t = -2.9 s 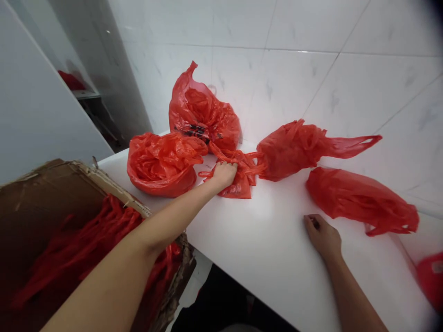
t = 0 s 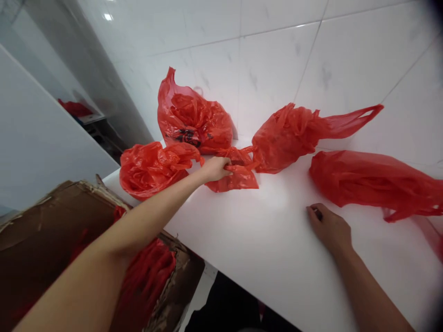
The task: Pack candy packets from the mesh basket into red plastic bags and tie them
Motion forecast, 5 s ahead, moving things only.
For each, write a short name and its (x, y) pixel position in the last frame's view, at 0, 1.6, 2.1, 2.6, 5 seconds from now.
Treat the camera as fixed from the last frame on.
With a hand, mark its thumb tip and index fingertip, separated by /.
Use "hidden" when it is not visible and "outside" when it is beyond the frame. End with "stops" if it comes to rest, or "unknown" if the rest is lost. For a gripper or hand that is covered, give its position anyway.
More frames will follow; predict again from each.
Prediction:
small tied red plastic bag: (234, 178) (77, 292) hidden hidden hidden
left hand: (231, 174)/(228, 170) (103, 274)/(102, 272) unknown

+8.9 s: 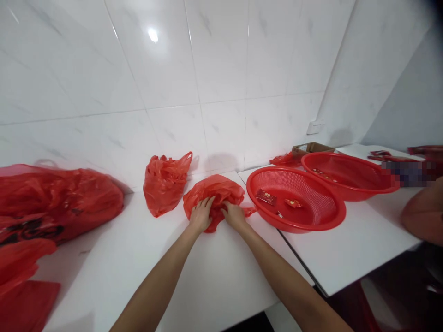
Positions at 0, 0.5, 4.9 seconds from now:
red plastic bag stuffed with spare bags: (213, 198) (204, 193) (204, 193)
left hand: (208, 216)/(213, 197) (205, 203)/(202, 187) unknown
right hand: (221, 210)/(220, 203) (282, 256)/(270, 257) unknown

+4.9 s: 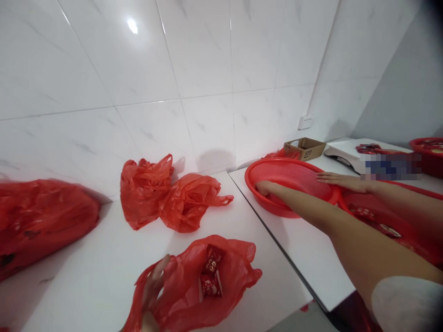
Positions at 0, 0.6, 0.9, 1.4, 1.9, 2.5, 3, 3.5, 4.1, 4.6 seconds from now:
thin red plastic bag: hidden (190, 278) (175, 293) outside outside hidden outside outside outside (183, 307)
dark red candy packets: hidden (201, 289) (195, 294) (203, 309) hidden hidden hidden hidden hidden hidden

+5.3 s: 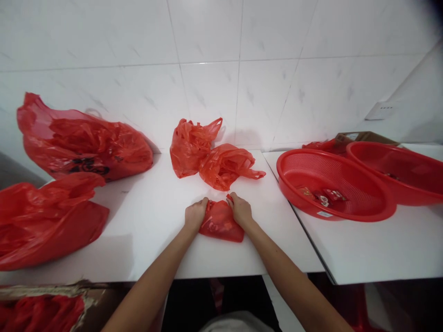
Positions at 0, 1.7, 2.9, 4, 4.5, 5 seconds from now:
red plastic bag stuffed with spare bags: (227, 166) (227, 166) (256, 178) (250, 152) (255, 153) (255, 153)
thin red plastic bag: (221, 222) (148, 188) (133, 183) stops
thin red plastic bag: hidden hidden hidden (220, 194) (242, 223) (231, 208)
left hand: (209, 205)/(208, 205) (139, 173)/(131, 169) (234, 199)/(229, 191) (207, 190)/(210, 184) (229, 226)/(232, 219) (194, 207)/(194, 202)
right hand: (228, 199)/(229, 199) (247, 179)/(246, 176) unknown

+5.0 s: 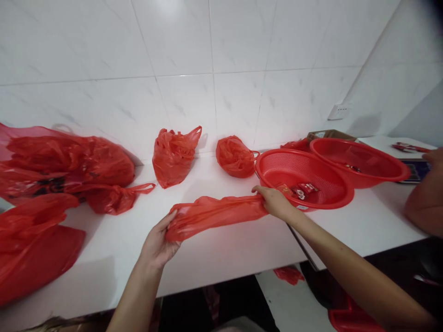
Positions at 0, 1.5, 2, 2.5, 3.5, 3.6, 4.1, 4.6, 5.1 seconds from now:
thin red plastic bag: (216, 213) (225, 245) (233, 244) (230, 242) (223, 252) (222, 253) (218, 249) (213, 255) (210, 259)
red mesh basket: (305, 179) (305, 179) (305, 179) (305, 179) (305, 179) (305, 179) (305, 179) (297, 196) (294, 193)
flat red candy packets: (286, 190) (268, 201) (267, 192) (266, 175) (227, 259) (226, 258) (226, 256) (225, 260) (222, 264)
red and white candy packet: (300, 193) (300, 193) (300, 193) (300, 193) (291, 221) (289, 202) (205, 246) (204, 243) (200, 248)
left hand: (178, 216)/(178, 211) (194, 232)/(199, 214) (208, 235)/(207, 213) (209, 241)/(202, 215) (196, 238)/(185, 214) (195, 238)/(184, 214) (190, 236)/(177, 212) (185, 242)/(165, 219) (173, 258)/(173, 260)
right hand: (267, 200)/(254, 192) (272, 197)/(268, 198) unknown

